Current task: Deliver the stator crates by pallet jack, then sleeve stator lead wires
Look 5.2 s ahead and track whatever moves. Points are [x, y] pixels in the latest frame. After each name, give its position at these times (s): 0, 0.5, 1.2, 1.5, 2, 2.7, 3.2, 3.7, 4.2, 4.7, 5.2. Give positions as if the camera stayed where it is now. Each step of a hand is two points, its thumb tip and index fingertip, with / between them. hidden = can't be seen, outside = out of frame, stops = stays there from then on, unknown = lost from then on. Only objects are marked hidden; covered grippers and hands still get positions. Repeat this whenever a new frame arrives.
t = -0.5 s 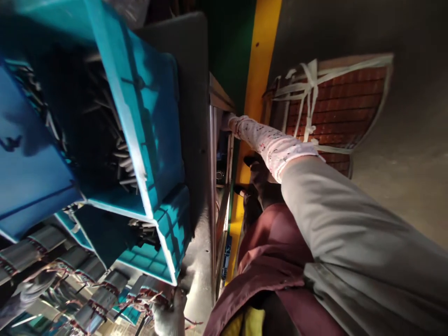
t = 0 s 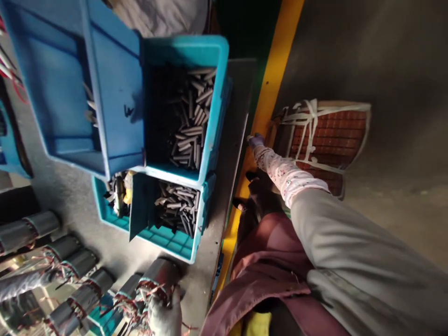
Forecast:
wound stator with lead wires: [158, 285] [169, 274] [171, 274] [172, 278] [174, 271] [164, 282] [170, 276] [173, 274] [170, 279] [170, 278] [166, 278]
left hand: [177, 288]/[178, 295] [178, 280]/[172, 275] [183, 280]/[178, 262] [181, 284]/[182, 267] [183, 284]/[180, 265] [163, 281]/[159, 264] [166, 269]/[167, 255] [166, 267]/[169, 254] [162, 273]/[163, 255] [163, 278]/[167, 263] [167, 279]/[167, 265]

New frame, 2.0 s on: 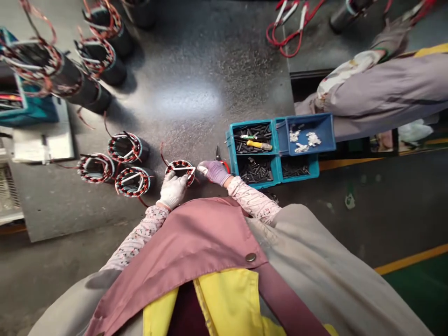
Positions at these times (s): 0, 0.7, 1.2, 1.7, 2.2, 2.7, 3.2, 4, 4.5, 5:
red and yellow lighter: [8, 97] [8, 97] [8, 97] [8, 97] [8, 97] [8, 97] [8, 97] [8, 97] [47, 120] [101, 150]
left hand: [184, 186]/[187, 176] [195, 174]/[192, 164] [201, 171]/[200, 166] [200, 171]/[201, 167] [196, 170]/[199, 163] [188, 172]/[191, 168] [192, 175]/[190, 168] [2, 110]/[11, 105] [30, 108]/[35, 101] [102, 147]/[98, 134]
right hand: [200, 167]/[199, 168] [248, 148]/[252, 148] [205, 165]/[207, 166] [204, 171]/[203, 171] stops

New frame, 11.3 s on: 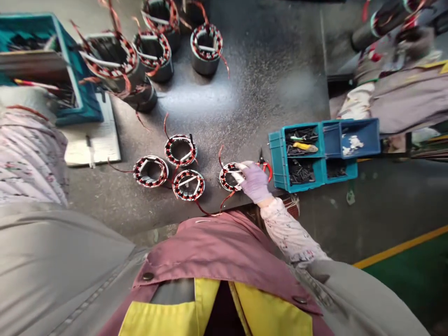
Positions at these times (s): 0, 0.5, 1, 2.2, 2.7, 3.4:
right hand: [234, 173]/[233, 167] [244, 179]/[239, 175] [236, 182]/[231, 175] [238, 185]/[232, 177] [246, 189]/[243, 186] [239, 201]/[240, 199]

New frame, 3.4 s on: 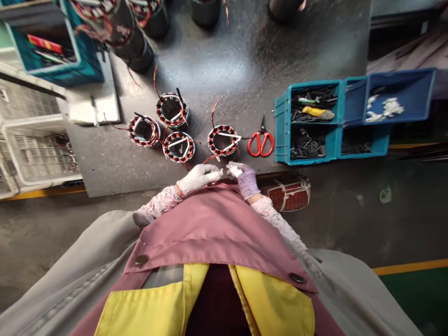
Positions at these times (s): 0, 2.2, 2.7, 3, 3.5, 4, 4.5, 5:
wound stator with lead wires: [223, 141] [225, 142] [206, 139] [197, 130] [200, 120] stops
stack of wound stators: [285, 7] [285, 7] [285, 7] [284, 2] outside [241, 108] [236, 127] [237, 129]
left hand: [224, 174]/[217, 179] [226, 158]/[230, 146] [211, 151]/[215, 139] [200, 143]/[204, 133] [239, 10]/outside [242, 133]/[241, 114] [236, 153]/[241, 140] [241, 152]/[243, 140]
right hand: [228, 167]/[230, 167] [338, 108]/[318, 102] [206, 100]/[205, 103] unknown

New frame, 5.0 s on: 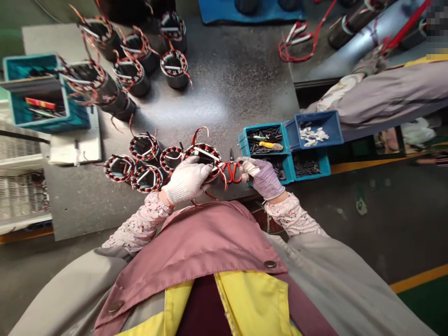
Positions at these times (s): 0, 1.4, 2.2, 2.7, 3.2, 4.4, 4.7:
stack of wound stators: [202, 164] [208, 162] [208, 162] [206, 165] [207, 162] [209, 157] [208, 158]
right hand: [238, 163]/[235, 162] [260, 174]/[261, 172] [255, 169]/[257, 171] [257, 167]/[259, 167] [231, 170]/[229, 168] [218, 164]/[217, 168] [221, 162]/[217, 160]

